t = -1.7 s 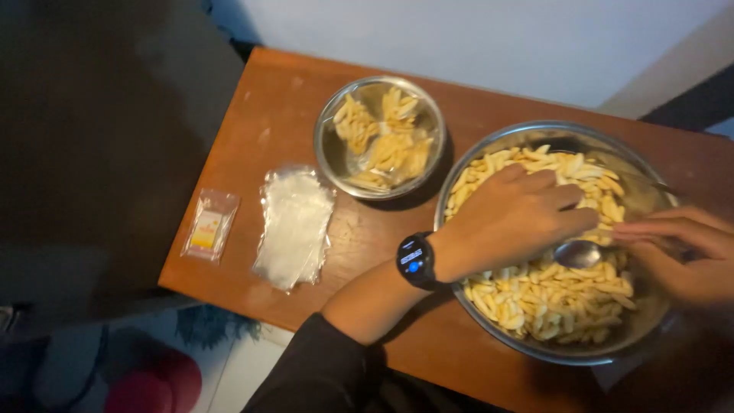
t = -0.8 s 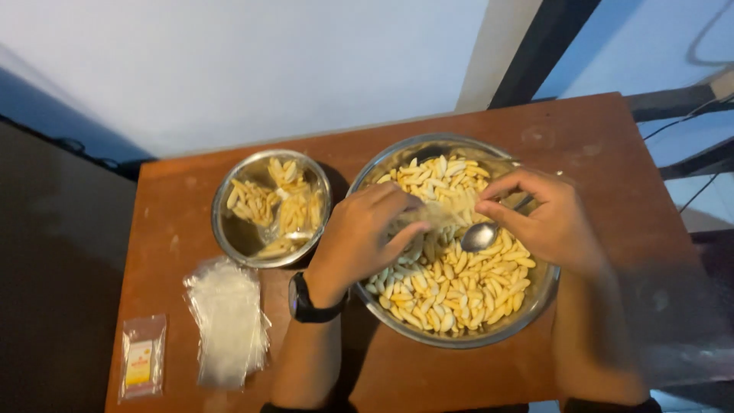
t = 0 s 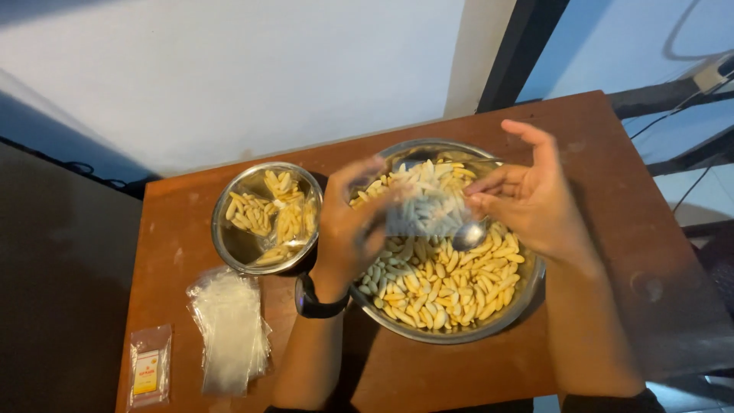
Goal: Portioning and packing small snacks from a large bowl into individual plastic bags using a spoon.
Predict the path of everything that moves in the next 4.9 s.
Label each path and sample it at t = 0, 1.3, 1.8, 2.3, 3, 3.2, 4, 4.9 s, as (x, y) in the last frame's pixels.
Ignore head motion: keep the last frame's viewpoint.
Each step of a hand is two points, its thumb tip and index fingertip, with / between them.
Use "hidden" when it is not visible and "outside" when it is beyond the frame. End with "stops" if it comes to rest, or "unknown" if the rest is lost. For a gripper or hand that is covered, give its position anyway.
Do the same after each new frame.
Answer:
small clear plastic bag: (427, 211) (435, 209) (402, 212) (429, 204) (436, 208) (434, 207) (411, 201) (392, 199)
long metal spoon: (482, 227) (482, 227) (482, 227) (482, 227) (482, 227) (482, 227) (482, 227) (507, 172)
left hand: (393, 198)/(404, 188) (411, 204)/(400, 183) (390, 188)/(376, 170) (404, 200)/(386, 173) (441, 237)/(423, 187) (443, 240)/(425, 181) (423, 225)/(407, 177) (407, 212)/(385, 168)
right hand: (475, 207)/(511, 124) (464, 201)/(490, 137) (521, 153)/(533, 131) (477, 195)/(476, 190) (454, 222)/(457, 227) (452, 219)/(457, 227) (522, 184)/(548, 159) (507, 166)/(506, 169)

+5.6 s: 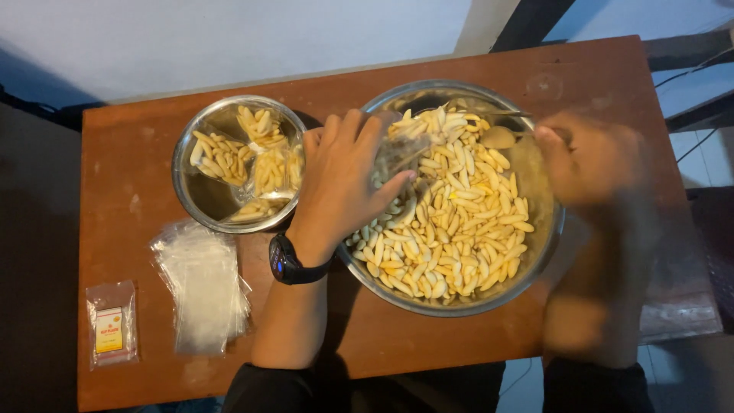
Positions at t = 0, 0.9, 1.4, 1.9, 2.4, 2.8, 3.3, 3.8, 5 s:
small clear plastic bag: (398, 158) (397, 160) (395, 161) (396, 161) (391, 160) (420, 173) (428, 177) (434, 175) (387, 159)
long metal spoon: (525, 134) (539, 131) (515, 134) (489, 149) (523, 145) (578, 141) (533, 155) (528, 159) (502, 163)
left hand: (411, 175)/(394, 120) (407, 183)/(387, 134) (407, 184)/(388, 136) (404, 187)/(389, 137) (403, 185)/(386, 136) (428, 202)/(418, 153) (441, 213)/(429, 161) (434, 203)/(428, 161) (399, 174)/(384, 106)
right hand: (543, 130)/(538, 136) (556, 115)/(546, 120) (529, 118)/(521, 123) (505, 135)/(491, 143) (556, 116)/(540, 134) (609, 115)/(599, 126) (548, 136)/(537, 145) (563, 136)/(549, 149) (524, 142)/(514, 146)

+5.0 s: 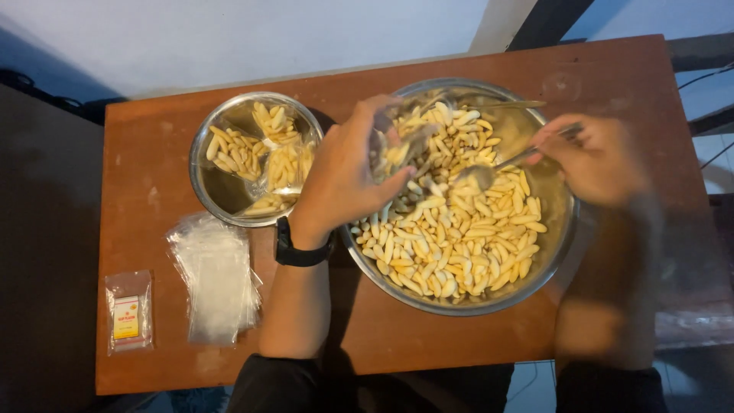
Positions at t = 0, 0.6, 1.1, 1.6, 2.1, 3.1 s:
small clear plastic bag: (401, 155) (401, 155) (415, 161) (430, 177) (445, 187) (400, 143)
long metal spoon: (518, 158) (487, 173) (536, 155) (543, 148) (534, 176) (486, 176)
left hand: (413, 170)/(399, 102) (405, 181)/(403, 122) (418, 190)/(421, 134) (445, 220)/(445, 147) (450, 233)/(458, 151) (429, 165)/(412, 112)
right hand: (540, 140)/(530, 144) (499, 156)/(492, 166) (574, 127)/(558, 137) (586, 140)/(568, 149) (568, 183)/(550, 176) (492, 159)/(487, 170)

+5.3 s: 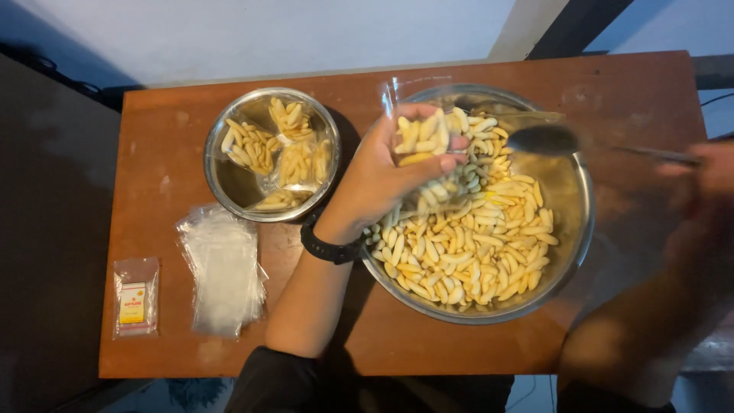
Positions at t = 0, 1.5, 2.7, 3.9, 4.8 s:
small clear plastic bag: (422, 143) (477, 216) (470, 215) (439, 185) (420, 166)
long metal spoon: (608, 147) (615, 161) (572, 207) (639, 144) (488, 196)
left hand: (454, 166)/(443, 120) (495, 245)/(500, 195) (494, 240)/(500, 205) (456, 170)/(459, 127) (401, 125)/(439, 117)
right hand: (671, 178)/(670, 158) (674, 140)/(638, 167) (638, 201)/(641, 202) (715, 162)/(691, 144) (500, 179)/(490, 190)

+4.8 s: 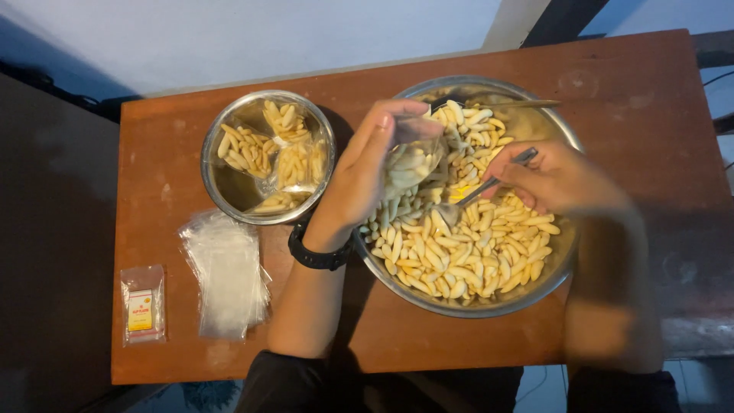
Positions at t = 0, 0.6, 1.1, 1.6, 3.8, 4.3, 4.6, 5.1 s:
small clear plastic bag: (412, 161) (446, 174) (478, 214) (420, 160) (442, 185) (420, 168) (442, 174) (454, 179)
long metal spoon: (484, 187) (553, 171) (575, 185) (524, 171) (595, 169) (553, 154) (572, 143) (572, 143)
left hand: (390, 120)/(429, 110) (433, 141)/(467, 121) (470, 170)/(512, 150) (404, 131)/(434, 98) (433, 137)/(468, 123) (386, 113)/(431, 99) (421, 138)/(462, 116) (478, 204)/(468, 105)
right hand: (495, 170)/(486, 182) (594, 134)/(576, 156) (677, 172)/(645, 183) (544, 148)/(534, 163) (691, 191)/(682, 175) (554, 131)/(576, 125) (590, 117)/(634, 86) (486, 190)/(481, 178)

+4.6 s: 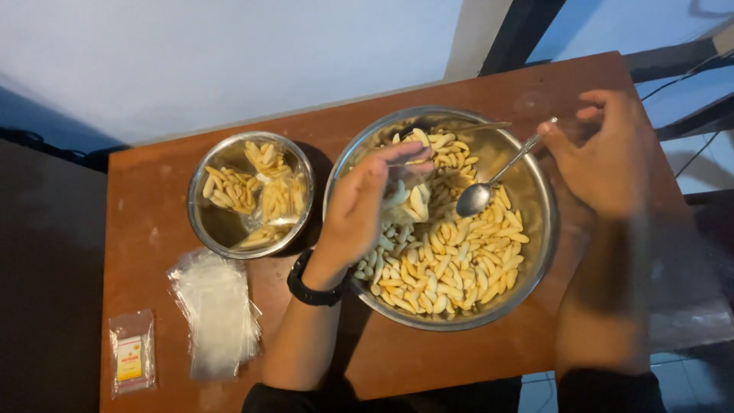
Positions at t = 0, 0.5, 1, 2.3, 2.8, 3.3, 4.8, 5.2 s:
small clear plastic bag: (406, 195) (421, 199) (435, 164) (426, 218) (421, 209) (425, 207) (428, 234) (435, 233)
left hand: (382, 165)/(419, 143) (437, 219)/(423, 134) (428, 184)/(402, 138) (423, 244)/(412, 194) (417, 211)/(409, 188) (409, 201)/(411, 192) (426, 224)/(430, 211) (420, 228)/(438, 222)
right hand: (537, 135)/(570, 106) (454, 207)/(449, 196) (452, 213)/(467, 163) (441, 231)/(442, 200) (448, 205)/(455, 185) (448, 208)/(450, 190) (428, 226)/(435, 207) (457, 214)/(459, 217)

